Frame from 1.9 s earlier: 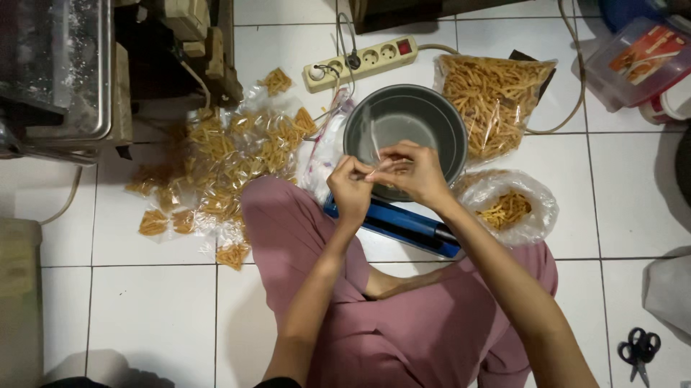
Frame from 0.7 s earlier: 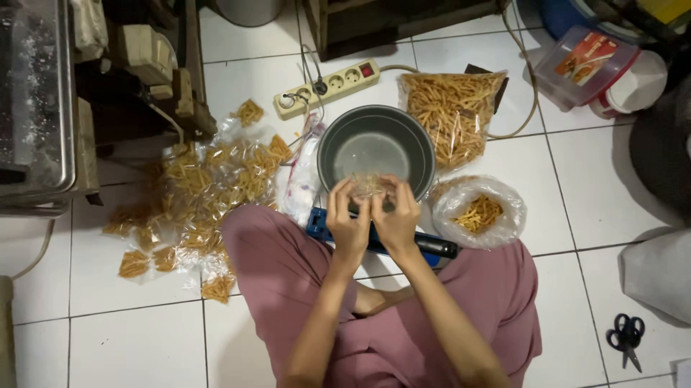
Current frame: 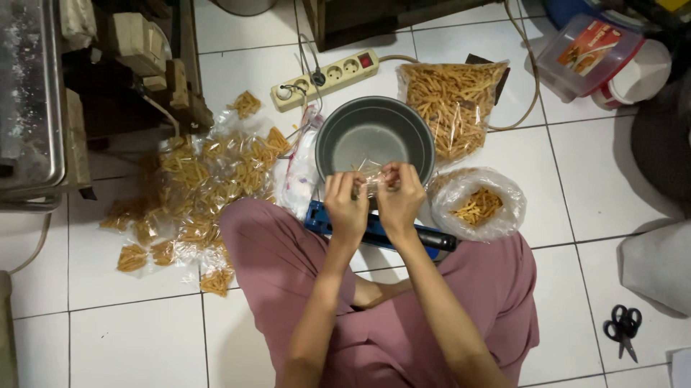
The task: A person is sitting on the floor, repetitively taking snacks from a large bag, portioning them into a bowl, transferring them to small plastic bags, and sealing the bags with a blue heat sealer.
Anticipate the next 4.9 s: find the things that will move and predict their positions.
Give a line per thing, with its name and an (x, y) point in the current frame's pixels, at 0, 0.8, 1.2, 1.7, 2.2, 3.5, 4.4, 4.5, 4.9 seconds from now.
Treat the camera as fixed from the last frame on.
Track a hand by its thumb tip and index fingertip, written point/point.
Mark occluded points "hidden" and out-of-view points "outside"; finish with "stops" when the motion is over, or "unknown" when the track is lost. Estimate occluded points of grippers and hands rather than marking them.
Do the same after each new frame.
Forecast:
small clear plastic bag: (371, 177) (377, 187) (365, 182) (365, 182) (369, 179) (352, 175) (369, 172) stops
portion of yellow snack sticks: hidden (375, 175) (375, 175) (375, 175) (375, 175) (380, 176) (380, 151) stops
left hand: (366, 186)/(363, 181) (361, 185)/(358, 185) (332, 182)/(335, 187) (344, 189)/(340, 192) (358, 192)/(335, 162) (366, 176)/(356, 167) (384, 175)/(377, 161) stops
right hand: (385, 173)/(385, 171) (376, 198)/(379, 164) (417, 162)/(424, 150) (380, 187)/(380, 185) (388, 193)/(385, 194) (381, 160)/(381, 152) (376, 151)/(379, 143) (378, 153)/(381, 148) (382, 156)/(383, 155)

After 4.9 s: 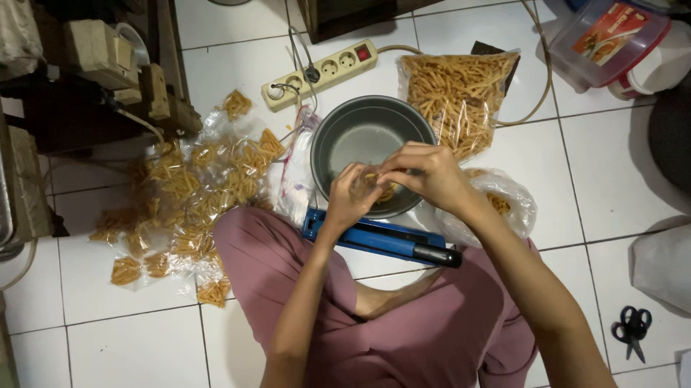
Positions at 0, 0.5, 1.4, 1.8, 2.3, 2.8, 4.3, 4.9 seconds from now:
small clear plastic bag: (366, 184) (368, 187) (348, 183) (357, 184) (366, 187) (368, 186) (369, 183) (364, 182)
portion of yellow snack sticks: (374, 181) (360, 183) (344, 186) (351, 187) (369, 184) (370, 184) (369, 182) (362, 183)
left hand: (381, 187)/(378, 174) (384, 188)/(378, 176) (368, 183)/(354, 174) (372, 186)/(361, 176) (384, 188)/(374, 176) (386, 192)/(375, 173) (388, 184)/(377, 171) (382, 185)/(372, 171)
right hand: (379, 177)/(381, 176) (380, 185)/(375, 186) (385, 189)/(388, 177) (398, 174)/(398, 168) (382, 195)/(384, 186) (383, 190)/(381, 188) (377, 173)/(377, 177) (395, 174)/(396, 180)

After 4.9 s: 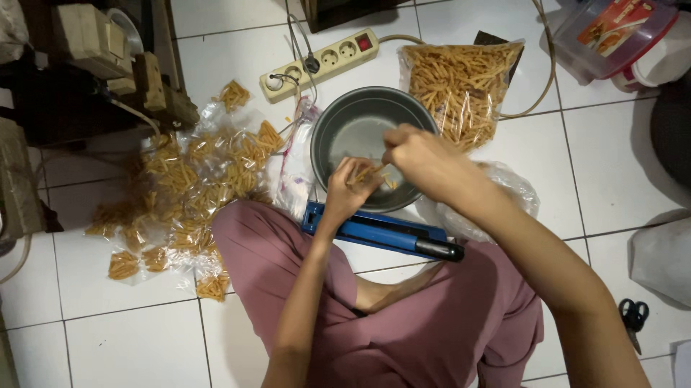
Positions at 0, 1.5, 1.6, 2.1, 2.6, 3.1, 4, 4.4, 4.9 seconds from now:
portion of yellow snack sticks: (362, 177) (354, 182) (352, 181) (345, 178) (353, 178) (355, 182) (349, 178) stops
left hand: (383, 178)/(372, 165) (375, 181)/(369, 169) (376, 185)/(365, 168) (366, 181)/(356, 168) (372, 184)/(363, 170) (376, 183)/(367, 166) (366, 181)/(356, 167) (364, 174)/(354, 163) (368, 179)/(359, 167)
right hand: (396, 167)/(398, 174) (367, 185)/(361, 167) (361, 175)/(360, 163) (384, 184)/(386, 179) (406, 164)/(404, 153) (367, 180)/(362, 172) (394, 168)/(388, 158) (379, 162)/(374, 153) (384, 157)/(382, 147)

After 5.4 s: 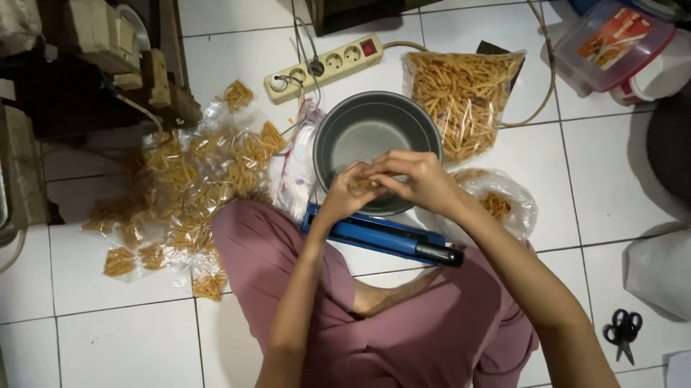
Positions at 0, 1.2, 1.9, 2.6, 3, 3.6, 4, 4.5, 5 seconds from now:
small clear plastic bag: (365, 184) (364, 181) (362, 181) (345, 179) (348, 178) (368, 180) (369, 183) (369, 186) (349, 174)
portion of yellow snack sticks: (366, 184) (360, 182) (361, 183) (344, 179) (346, 178) (368, 182) (362, 179) (356, 176) (349, 174)
left hand: (386, 192)/(379, 176) (379, 200)/(372, 163) (369, 198)/(365, 169) (353, 192)/(347, 161) (354, 190)/(350, 160) (374, 200)/(374, 165) (377, 200)/(379, 167) (381, 196)/(383, 167) (353, 184)/(341, 161)
right hand: (373, 178)/(367, 174) (402, 154)/(403, 150) (401, 159)/(393, 144) (362, 196)/(365, 170) (374, 191)/(373, 184) (394, 179)/(386, 168) (378, 184)/(376, 177) (379, 187)/(369, 183) (382, 187)/(385, 175)

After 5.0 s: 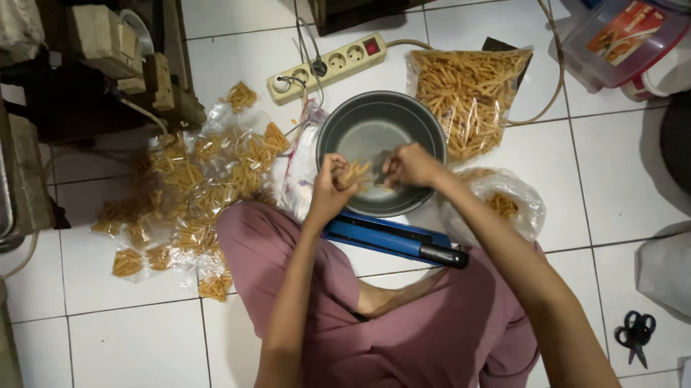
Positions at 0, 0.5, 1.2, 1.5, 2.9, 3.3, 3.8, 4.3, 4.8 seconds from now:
small clear plastic bag: (352, 174) (350, 173) (359, 175) (363, 184) (345, 174) (371, 177) (367, 181) (364, 180) (365, 186)
portion of yellow snack sticks: (352, 174) (350, 173) (358, 176) (360, 186) (344, 174) (369, 179) (365, 182) (363, 182) (361, 191)
left hand: (356, 184)/(344, 161) (374, 193)/(350, 157) (371, 186)/(363, 157) (378, 189)/(368, 165) (365, 186)/(349, 158) (388, 192)/(376, 161) (385, 192)/(371, 160) (382, 188)/(372, 162) (384, 194)/(378, 173)
right hand: (385, 187)/(388, 175) (390, 194)/(389, 186) (405, 146)/(405, 138) (379, 171)/(382, 172) (386, 166)/(385, 161) (390, 171)/(394, 168) (381, 174)/(382, 179) (382, 169)/(379, 170) (368, 179)/(379, 172)

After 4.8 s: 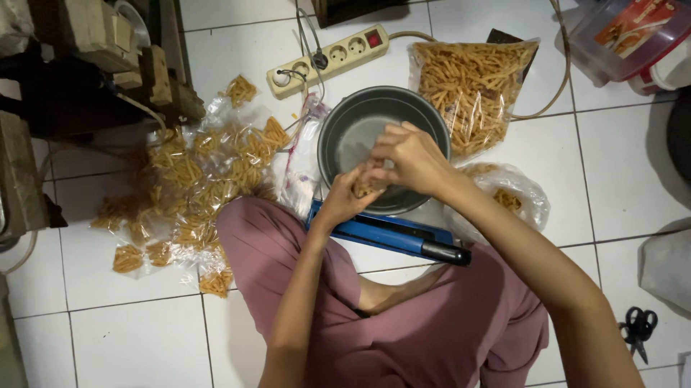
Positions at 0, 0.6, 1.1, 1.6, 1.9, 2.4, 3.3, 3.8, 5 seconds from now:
small clear plastic bag: (366, 183) (332, 165) (351, 171) (367, 179) (341, 170) (333, 168) (387, 182) (389, 184) (391, 188)
portion of yellow snack sticks: (363, 188) (332, 167) (350, 172) (366, 181) (341, 170) (332, 169) (385, 181) (389, 186) (387, 189)
left hand: (385, 191)/(380, 170) (354, 169)/(342, 153) (370, 182)/(362, 161) (385, 189)/(383, 163) (364, 176)/(351, 158) (354, 172)/(340, 157) (402, 202)/(400, 162) (401, 194)/(391, 177) (408, 198)/(394, 181)
right hand: (369, 176)/(380, 169) (369, 193)/(362, 177) (388, 186)/(386, 177) (382, 176)/(383, 178) (380, 134)/(378, 131) (370, 182)/(373, 189) (412, 187)/(420, 180) (412, 188)/(416, 185) (424, 185)/(424, 189)

